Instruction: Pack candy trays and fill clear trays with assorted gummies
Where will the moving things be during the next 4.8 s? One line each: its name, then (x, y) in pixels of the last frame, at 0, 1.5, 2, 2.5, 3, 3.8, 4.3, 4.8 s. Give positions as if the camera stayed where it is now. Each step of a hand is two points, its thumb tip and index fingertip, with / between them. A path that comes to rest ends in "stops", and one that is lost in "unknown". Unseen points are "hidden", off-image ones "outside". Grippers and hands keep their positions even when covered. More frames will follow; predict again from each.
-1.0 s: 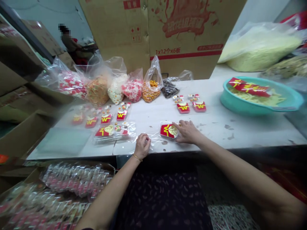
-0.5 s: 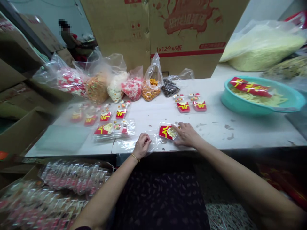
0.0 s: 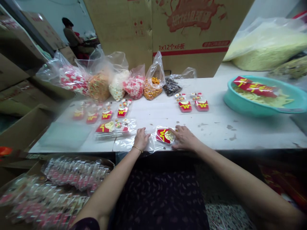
candy tray with red fries label: (170, 137) (167, 142) (166, 142) (156, 140) (148, 145) (113, 131) (92, 154) (22, 204)
clear plastic sleeve: (137, 142) (142, 145) (160, 143) (157, 140) (146, 146) (113, 131) (93, 155) (24, 205)
stack of wrapped candy trays: (114, 128) (114, 128) (114, 128) (114, 128) (114, 128) (111, 133) (93, 159) (22, 211)
left hand: (149, 134)/(148, 132) (159, 140)/(161, 141) (166, 138)/(167, 141) (165, 129)/(168, 124) (113, 147)/(113, 144) (105, 131)/(106, 132) (85, 155)/(84, 151) (16, 205)/(27, 195)
right hand: (173, 147)/(169, 128) (171, 151)/(162, 131) (178, 134)/(179, 139) (185, 135)/(182, 134) (158, 151)/(150, 133) (112, 127)/(113, 123) (100, 152)/(98, 139) (54, 212)/(21, 227)

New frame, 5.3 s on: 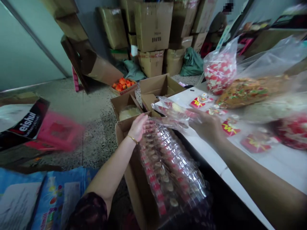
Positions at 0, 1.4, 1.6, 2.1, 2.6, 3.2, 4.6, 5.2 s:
candy tray with red fries label: (177, 111) (152, 224) outside (146, 207) (148, 211) hidden hidden hidden
clear plastic sleeve: (177, 111) (153, 228) outside (146, 210) (147, 214) hidden hidden hidden
stack of wrapped candy trays: (177, 117) outside outside (146, 214) (147, 218) (155, 222) hidden hidden
candy tray with red fries label: (201, 101) (201, 101) (201, 101) (201, 101) (201, 101) (201, 101) (221, 119) outside
candy tray with red fries label: (214, 112) (214, 112) (214, 112) (214, 112) (214, 112) (214, 112) (237, 140) outside
candy tray with red fries label: (231, 127) (231, 127) (231, 127) (231, 127) (231, 127) (231, 127) (260, 165) outside
candy tray with red fries label: (260, 141) (260, 141) (260, 141) (260, 141) (260, 141) (260, 141) (299, 196) outside
left hand: (148, 114)/(144, 113) (141, 199)/(145, 193) (142, 197)/(145, 188) (152, 188)/(151, 189) (155, 181)/(153, 187) (166, 184)/(164, 176) (242, 141)/(229, 128) outside
right hand: (190, 119)/(187, 110) outside outside (150, 203)/(147, 196) (163, 227)/(153, 209) outside (253, 187)/(266, 176) outside

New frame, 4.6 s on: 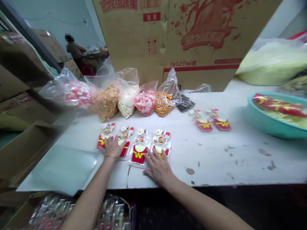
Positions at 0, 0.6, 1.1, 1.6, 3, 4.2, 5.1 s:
candy tray with red fries label: (105, 137) (162, 131) (166, 127) stops
candy tray with red fries label: (123, 143) (178, 144) (180, 143) (163, 153) (156, 155) (155, 156) (150, 169)
candy tray with red fries label: (140, 148) (199, 153) (201, 152) stops
candy tray with red fries label: (161, 146) (225, 160) (229, 166) stops
clear plastic sleeve: hidden hidden hidden (69, 167) (112, 171) (117, 174) (116, 173)
left hand: (125, 141)/(117, 136) (182, 143)/(173, 135) (111, 152)/(107, 145) (83, 172)/(84, 169) (130, 163)/(130, 158) (131, 160)/(131, 161) (129, 157)/(130, 158)
right hand: (143, 173)/(144, 155) (205, 173)/(203, 160) (184, 166)/(181, 155) (152, 169)/(146, 157) (158, 168)/(154, 148) (157, 168)/(153, 148) (158, 182)/(146, 162)

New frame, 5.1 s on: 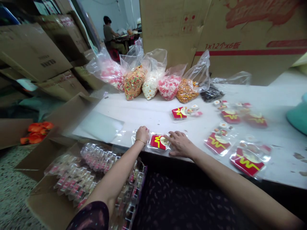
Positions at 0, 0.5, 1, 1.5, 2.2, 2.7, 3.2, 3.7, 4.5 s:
candy tray with red fries label: (166, 142) (165, 143) (164, 141) (166, 139) (175, 132) (168, 139) (165, 138) (166, 143) (164, 144)
clear plastic sleeve: (137, 139) (143, 143) (141, 138) (127, 137) (137, 140) (135, 141) (131, 139) (132, 138) hidden
left hand: (148, 130)/(149, 131) (151, 141)/(154, 139) (145, 134)/(148, 131) (140, 138)/(140, 138) (149, 136)/(149, 137) (151, 136)/(151, 137) (147, 134)/(148, 135) (145, 133)/(147, 133) unknown
right hand: (171, 154)/(163, 135) (170, 154)/(163, 132) (164, 150)/(161, 135) (169, 149)/(163, 131) (174, 141)/(174, 125) (170, 148)/(168, 130) (167, 148)/(164, 131) (170, 153)/(162, 135) (169, 153)/(160, 136)

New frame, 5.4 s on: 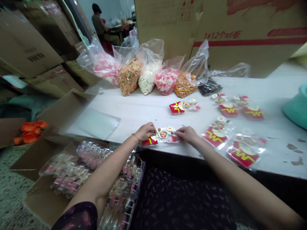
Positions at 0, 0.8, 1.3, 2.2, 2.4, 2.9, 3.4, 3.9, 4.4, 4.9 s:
candy tray with red fries label: (184, 107) (184, 107) (180, 113) (174, 130) (174, 133) (174, 133) (169, 138) (174, 132) (170, 138) (167, 143)
candy tray with red fries label: (161, 136) (151, 133) (148, 111) (144, 112) stops
clear plastic sleeve: (156, 137) (152, 135) (149, 112) (145, 113) stops
clear plastic sleeve: hidden hidden hidden (126, 135) (133, 135) (131, 139) (133, 139) (135, 139) stops
left hand: (155, 134)/(157, 135) (153, 145)/(157, 131) (142, 117)/(140, 106) (139, 130)/(139, 132) (147, 136)/(146, 132) (145, 135)/(145, 135) (150, 133)/(150, 134) (149, 132)/(149, 133) (149, 131)/(149, 130) (147, 127)/(148, 130)
right hand: (174, 131)/(175, 133) (185, 118)/(183, 116) (176, 123)/(174, 118) (173, 138)/(171, 120) (169, 144)/(170, 124) (172, 142)/(170, 126) (169, 147)/(166, 130) (174, 140)/(172, 124) (169, 149)/(164, 131) (170, 154)/(161, 138)

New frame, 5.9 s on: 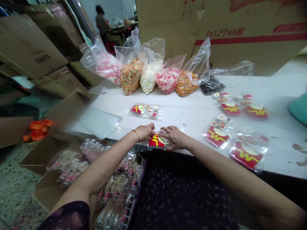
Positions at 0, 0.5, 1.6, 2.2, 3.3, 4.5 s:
candy tray with red fries label: (164, 140) (165, 138) (174, 136) (157, 135) (158, 129) (144, 109)
clear plastic sleeve: (144, 141) (150, 138) (167, 137) (157, 135) (158, 130) (144, 110)
left hand: (151, 140)/(153, 139) (156, 137)/(158, 138) (161, 137)/(161, 137) (183, 134)/(184, 136) (140, 114)/(139, 115) (121, 129)/(121, 131)
right hand: (168, 150)/(157, 135) (162, 142)/(157, 135) (187, 134)/(189, 135) (174, 137)/(175, 139) (168, 140)/(165, 123) unknown

